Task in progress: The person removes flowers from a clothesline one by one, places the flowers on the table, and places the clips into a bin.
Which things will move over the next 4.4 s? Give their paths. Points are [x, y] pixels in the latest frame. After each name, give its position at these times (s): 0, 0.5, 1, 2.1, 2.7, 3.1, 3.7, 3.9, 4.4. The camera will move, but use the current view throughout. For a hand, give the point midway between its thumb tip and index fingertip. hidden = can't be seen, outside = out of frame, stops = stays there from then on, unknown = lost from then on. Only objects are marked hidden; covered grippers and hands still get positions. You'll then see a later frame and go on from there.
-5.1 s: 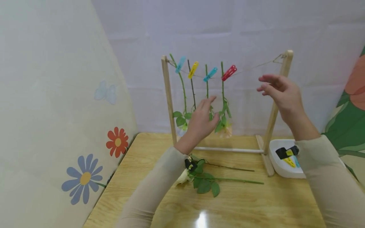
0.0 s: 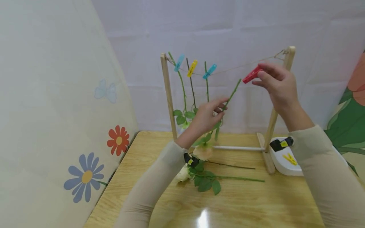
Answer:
red clothespin: hidden [264, 86] [272, 94] [286, 110] [290, 116] [291, 120] [293, 124] [295, 127] [301, 133]
peach rose with green stem: hidden [216, 118] [216, 124] [213, 138] [215, 146] [215, 150] [214, 154] [214, 155] [214, 159]

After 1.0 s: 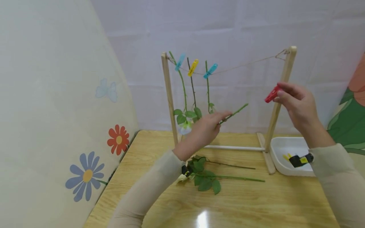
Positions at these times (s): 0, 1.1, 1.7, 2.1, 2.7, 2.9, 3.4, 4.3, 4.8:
red clothespin: [273, 94] [287, 110] [290, 116] [292, 120] [293, 124] [296, 127] [301, 134] [311, 142] [314, 146]
peach rose with green stem: [217, 124] [214, 138] [215, 146] [215, 150] [213, 154] [213, 154] [213, 158] [213, 162] [213, 162]
left hand: [214, 118] [217, 134] [221, 143] [222, 148] [221, 155] [220, 157] [220, 161] [221, 166] [221, 166]
right hand: [264, 89] [277, 105] [281, 111] [283, 115] [284, 119] [286, 122] [290, 128] [300, 134] [303, 138]

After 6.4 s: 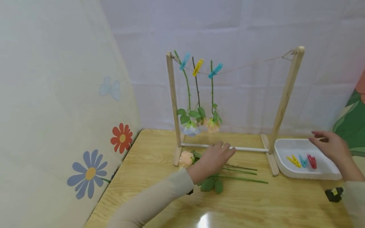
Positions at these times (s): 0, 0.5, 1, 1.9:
left hand: [217, 153] [208, 136] [203, 120] [197, 96]
right hand: [297, 134] [288, 123] [278, 110] [254, 86]

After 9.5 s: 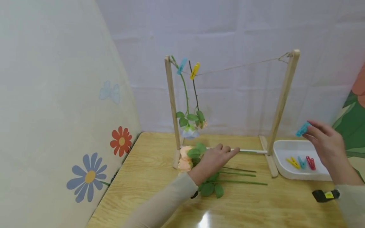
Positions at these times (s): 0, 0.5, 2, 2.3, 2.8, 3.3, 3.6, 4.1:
blue clothespin: [303, 129] [307, 137] [290, 145] [281, 155] stops
peach rose with green stem: [216, 151] [217, 154] [220, 162] [220, 163] [220, 166] stops
left hand: [219, 150] [220, 155] [224, 166] [223, 166] [224, 159] [214, 135] [207, 123] [195, 108]
right hand: [293, 123] [295, 130] [279, 138] [280, 135] [280, 124] [277, 104] [271, 95] [260, 85]

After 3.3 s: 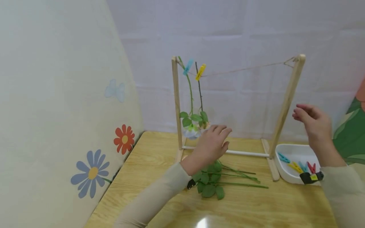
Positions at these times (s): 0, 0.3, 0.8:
left hand: [218, 135] [211, 124] [199, 109]
right hand: [281, 107] [275, 98] [265, 87]

